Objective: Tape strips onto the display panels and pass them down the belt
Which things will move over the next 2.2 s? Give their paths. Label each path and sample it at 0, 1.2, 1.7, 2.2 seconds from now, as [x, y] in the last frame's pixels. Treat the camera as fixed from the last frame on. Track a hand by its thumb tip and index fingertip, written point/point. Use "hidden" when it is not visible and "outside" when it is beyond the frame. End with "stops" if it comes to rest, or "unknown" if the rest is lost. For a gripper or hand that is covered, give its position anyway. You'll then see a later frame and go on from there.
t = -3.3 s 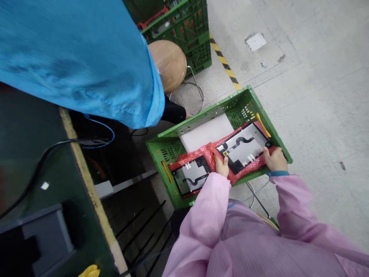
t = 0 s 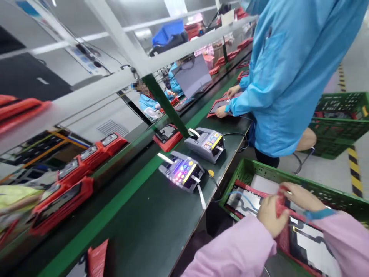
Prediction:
stack of display panels in red bubble wrap: [167, 136] [167, 136] [164, 144] [159, 147]
right hand: [277, 189]/[277, 190] [167, 232]/[166, 222] [167, 227]/[165, 221] [169, 228]/[165, 222]

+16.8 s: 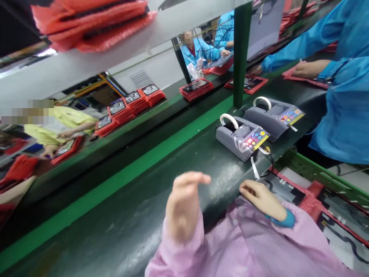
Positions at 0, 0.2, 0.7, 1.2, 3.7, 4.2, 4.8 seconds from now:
display panel on red bubble sleeve: [246, 83] [246, 83] [246, 83] [246, 83] hidden hidden [192, 101]
white tape strip: hidden hidden hidden [273, 162] [228, 174] [228, 174] [232, 176]
left hand: [183, 181]/[187, 171] [199, 162]/[200, 161] [201, 165]/[204, 163] [201, 166]/[204, 164] unknown
right hand: [241, 185]/[243, 191] [265, 161]/[268, 161] [275, 148]/[275, 153] [267, 160]/[268, 162] [232, 170]/[230, 173] [230, 174]/[230, 173] [233, 168]/[231, 176]

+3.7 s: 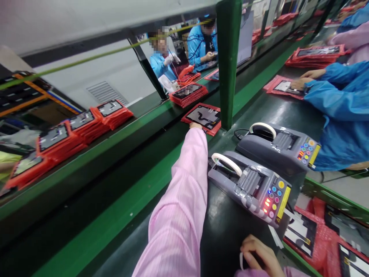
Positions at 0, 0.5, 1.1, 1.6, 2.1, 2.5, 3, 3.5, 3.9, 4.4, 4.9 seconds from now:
display panel on red bubble sleeve: hidden hidden [166, 149] hidden hidden outside outside outside outside outside outside
white tape strip: [242, 260] [241, 261] [249, 267] outside outside outside hidden hidden hidden hidden hidden
white tape strip: hidden hidden hidden hidden hidden hidden hidden [307, 162] [331, 268] [169, 265] [170, 261]
right hand: [247, 253]/[243, 255] [244, 262]/[243, 257] [248, 252]/[247, 264] outside outside outside outside [308, 157]/[310, 167] [326, 265]/[330, 274] [170, 256]/[173, 259] [170, 254]/[173, 256]

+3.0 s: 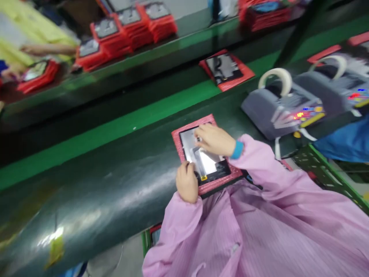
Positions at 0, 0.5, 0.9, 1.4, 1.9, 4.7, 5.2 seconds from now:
display panel on red bubble sleeve: [205, 154] [203, 153] [205, 154] [203, 152] [203, 151] [139, 179] [148, 178]
display panel on red bubble sleeve: [225, 69] [225, 69] [225, 69] [225, 69] [225, 69] [175, 98] [208, 149]
white tape strip: hidden [348, 115] [344, 132] [198, 143] [199, 142] hidden hidden
left hand: [191, 168]/[195, 163] [205, 158]/[197, 151] [203, 157]/[197, 147] [204, 155]/[200, 144] [203, 155]/[200, 143] [159, 154]/[169, 152] [199, 167]/[192, 163]
right hand: [198, 145]/[199, 139] [354, 110]/[347, 120] [341, 129]/[339, 136] [200, 138]/[202, 141] [201, 138]/[201, 141] [180, 91]/[183, 95] [280, 143]/[280, 145]

